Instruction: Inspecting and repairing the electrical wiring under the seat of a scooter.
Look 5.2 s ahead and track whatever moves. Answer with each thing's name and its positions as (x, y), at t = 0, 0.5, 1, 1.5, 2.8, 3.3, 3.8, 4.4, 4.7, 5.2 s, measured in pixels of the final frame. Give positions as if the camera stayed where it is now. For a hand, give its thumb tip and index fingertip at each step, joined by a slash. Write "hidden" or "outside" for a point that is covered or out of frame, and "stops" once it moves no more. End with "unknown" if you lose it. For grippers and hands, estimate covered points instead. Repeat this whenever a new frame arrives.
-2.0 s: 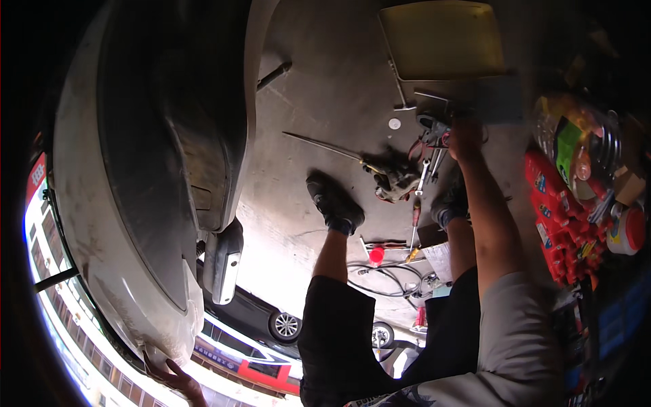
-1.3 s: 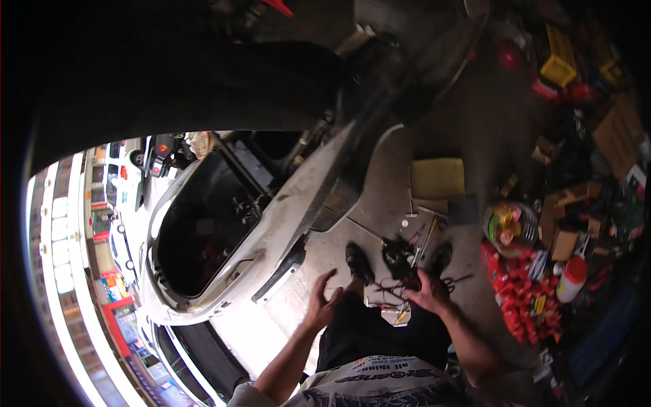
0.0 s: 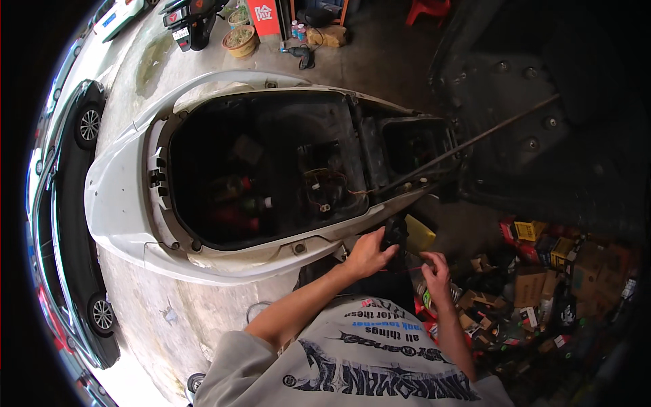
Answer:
black clamp multimeter: (395, 234) (416, 224) (416, 225) (409, 225) (388, 203) (382, 210) (383, 214) (395, 209) stops
red test probe with lead: hidden hidden hidden hidden hidden (375, 241) (376, 246) (393, 238) (403, 244) (412, 265)
left hand: (395, 247)/(390, 236) (416, 228)/(408, 225) (418, 230)/(408, 229) (403, 228)/(403, 235) (375, 214)/(380, 216) (374, 230)/(373, 225) (374, 235)/(375, 226) (392, 258)/(400, 241) (392, 251)/(395, 240) (370, 253)/(368, 252)
right hand: (426, 265)/(425, 255) (416, 255)/(418, 244) (408, 249)/(420, 240) (401, 244)/(414, 238) (377, 209)/(394, 214) (387, 227)/(382, 221) (392, 233)/(386, 222) (400, 244)/(399, 234) (411, 256)/(409, 248) (458, 276)/(456, 274)

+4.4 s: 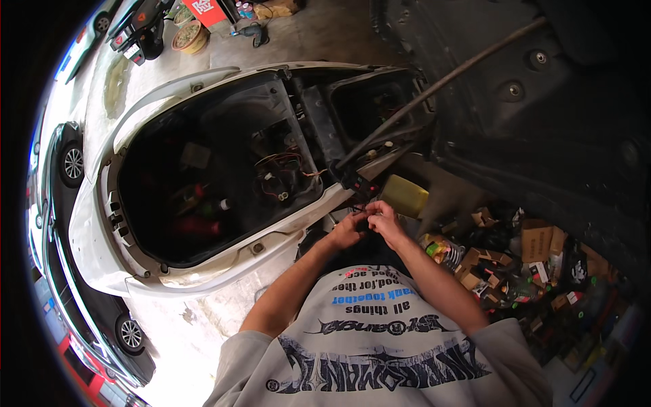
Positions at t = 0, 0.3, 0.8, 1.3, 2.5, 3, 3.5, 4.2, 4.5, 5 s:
red test probe with lead: (362, 214) (371, 222) (388, 241) (393, 244) (400, 223) (397, 238) (398, 218) (374, 209) (354, 225) hidden
black test probe with lead: hidden hidden hidden hidden hidden hidden hidden hidden (340, 227) (402, 225)
left hand: (365, 235)/(372, 215) (361, 230)/(364, 216) (340, 234)/(339, 232) (351, 237)/(355, 234) (378, 226)/(377, 224) (358, 237)/(355, 234) (299, 264)/(293, 263) (327, 247)/(328, 243) (336, 239)/(336, 234) (306, 265)/(302, 260)
right hand: (369, 220)/(367, 209) (380, 235)/(377, 226) (443, 247)/(440, 245) (475, 255)/(471, 257) (414, 229)/(408, 226) (384, 211)/(386, 215) (390, 199)/(391, 204) (375, 220)/(370, 213) (359, 234)/(355, 233) (401, 224)/(404, 229)

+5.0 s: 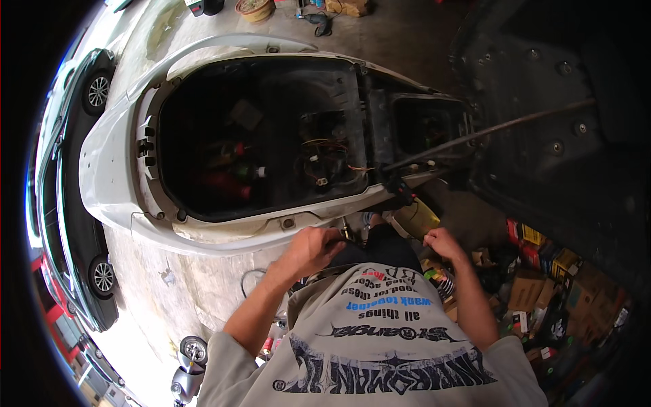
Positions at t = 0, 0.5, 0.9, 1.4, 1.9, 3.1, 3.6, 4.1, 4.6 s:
black test probe with lead: (424, 240) (433, 231) (410, 218) (420, 194) (423, 219) (415, 210) (391, 198) (386, 203) (383, 203)
short thin wire piece: hidden hidden hidden hidden hidden (338, 185) (364, 190) (371, 192) (371, 190)
left hand: (343, 249)/(339, 244) (362, 217)/(372, 211) (403, 191)/(406, 183) (373, 187)/(372, 183) (343, 158)/(334, 146) (342, 186)/(342, 190) (366, 190)/(364, 187) (370, 192)/(372, 192) (369, 189)/(371, 189)
right hand: (424, 239)/(424, 245) (434, 229)/(434, 228) (412, 234)/(410, 224) (428, 191)/(418, 193) (427, 214)/(421, 216) (416, 204)/(410, 209) (395, 205)/(391, 206) (391, 209)/(389, 209) (390, 210)/(390, 214)

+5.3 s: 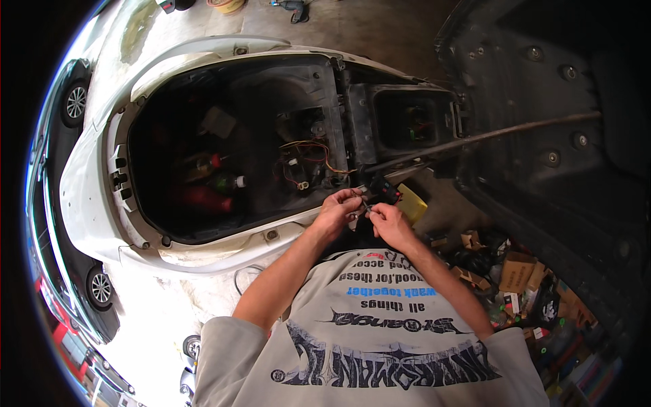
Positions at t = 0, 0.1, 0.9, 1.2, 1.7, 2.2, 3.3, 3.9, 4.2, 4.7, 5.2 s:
red test probe with lead: hidden hidden (384, 205) (385, 210) (390, 216) (392, 194) (427, 168) stops
black test probe with lead: (368, 208) (369, 209) (376, 215) stops
right hand: (372, 214)/(374, 220) (371, 214)/(371, 220) (414, 200)/(412, 194) (403, 212)/(398, 209) (398, 227)/(398, 228) (394, 216)/(390, 223) (432, 172)/(433, 178) unknown

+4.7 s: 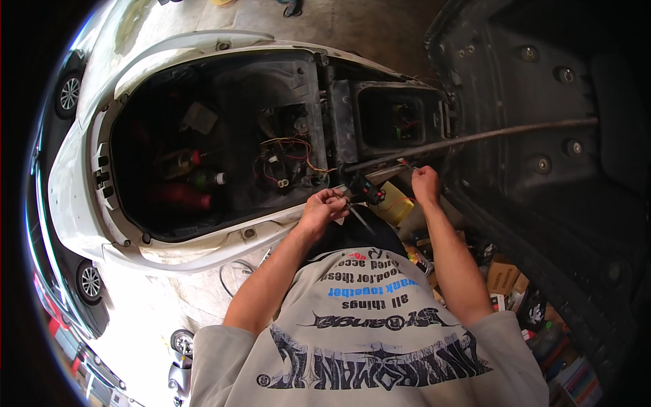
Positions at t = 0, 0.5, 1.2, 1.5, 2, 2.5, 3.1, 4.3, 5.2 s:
right hand: (415, 170)/(418, 174) (414, 171)/(414, 167) (408, 167)/(403, 161) (408, 167)/(401, 163) (404, 172)/(397, 165) (401, 173)/(397, 162) stops

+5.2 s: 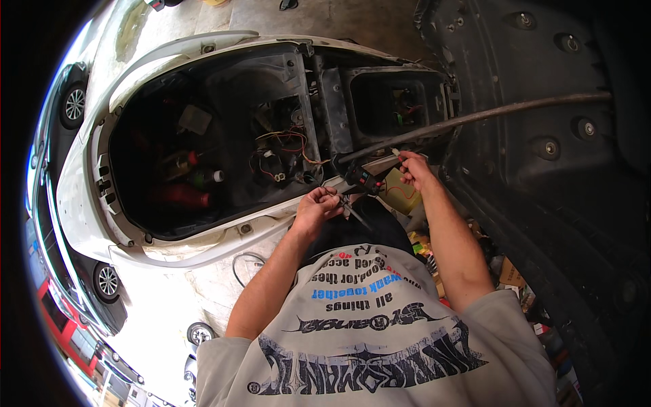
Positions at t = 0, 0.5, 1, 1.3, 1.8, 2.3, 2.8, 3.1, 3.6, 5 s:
red test probe with lead: (402, 160) (402, 161) (403, 161) (403, 161) (403, 161) (392, 175) (360, 201) (359, 199) (357, 201) (347, 202)
black test probe with lead: (356, 216) (356, 216) (356, 216) (356, 216) (356, 217) (356, 215) (348, 207) (345, 204) stops
left hand: (336, 197)/(335, 193) (336, 197)/(334, 192) (336, 198)/(335, 193) (337, 198)/(334, 194) (336, 199)/(335, 194) (337, 197)/(335, 192) (336, 196)/(335, 190) (325, 187)/(333, 189) (326, 189)/(335, 193) (328, 193)/(336, 197)
right hand: (405, 165)/(400, 153) (405, 166)/(400, 153) (406, 166)/(401, 154) (406, 167)/(401, 153) (406, 167)/(401, 154) (393, 180)/(388, 178) (355, 211)/(356, 211) (355, 209)/(355, 208) (351, 209)/(353, 209) (347, 206)/(347, 208)

